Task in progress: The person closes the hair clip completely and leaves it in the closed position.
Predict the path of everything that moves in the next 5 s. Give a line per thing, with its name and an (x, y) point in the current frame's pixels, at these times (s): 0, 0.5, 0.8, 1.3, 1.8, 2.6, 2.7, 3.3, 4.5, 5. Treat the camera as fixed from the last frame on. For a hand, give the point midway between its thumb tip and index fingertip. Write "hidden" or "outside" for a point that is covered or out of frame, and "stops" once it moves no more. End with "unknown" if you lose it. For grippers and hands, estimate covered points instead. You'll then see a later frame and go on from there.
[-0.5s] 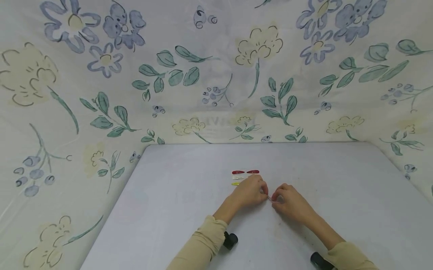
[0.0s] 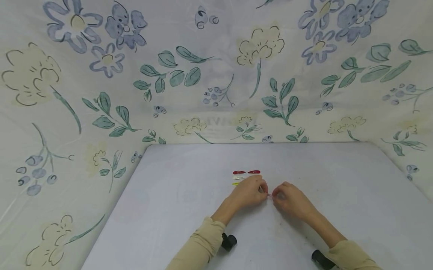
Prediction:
pink hair clip: (270, 195) (266, 189) (262, 184) (254, 180) (249, 179) (247, 180) (247, 180) (246, 179) (247, 174) (247, 173)
left hand: (253, 193) (249, 188) (245, 184) (237, 179) (232, 179) (232, 179) (232, 179) (232, 179) (233, 174) (233, 173)
right hand: (263, 197) (258, 189) (254, 185) (246, 180) (241, 178) (238, 179) (239, 178) (238, 178) (238, 174) (238, 173)

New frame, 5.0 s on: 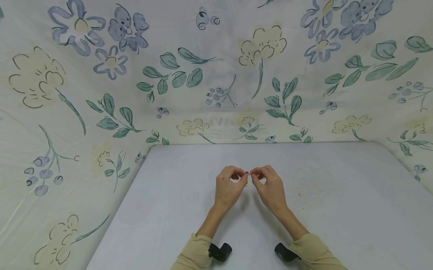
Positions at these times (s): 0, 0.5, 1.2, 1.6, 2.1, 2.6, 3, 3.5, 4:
pink hair clip: (249, 174) (249, 174) (249, 176) (249, 177) (249, 178) (250, 176) (253, 176) (256, 177) (259, 177)
left hand: (235, 174) (235, 175) (235, 176) (235, 176) (236, 176) (236, 175) (238, 176) (242, 177) (244, 176)
right hand: (241, 173) (242, 174) (241, 175) (241, 176) (241, 176) (242, 176) (244, 176) (247, 177) (249, 176)

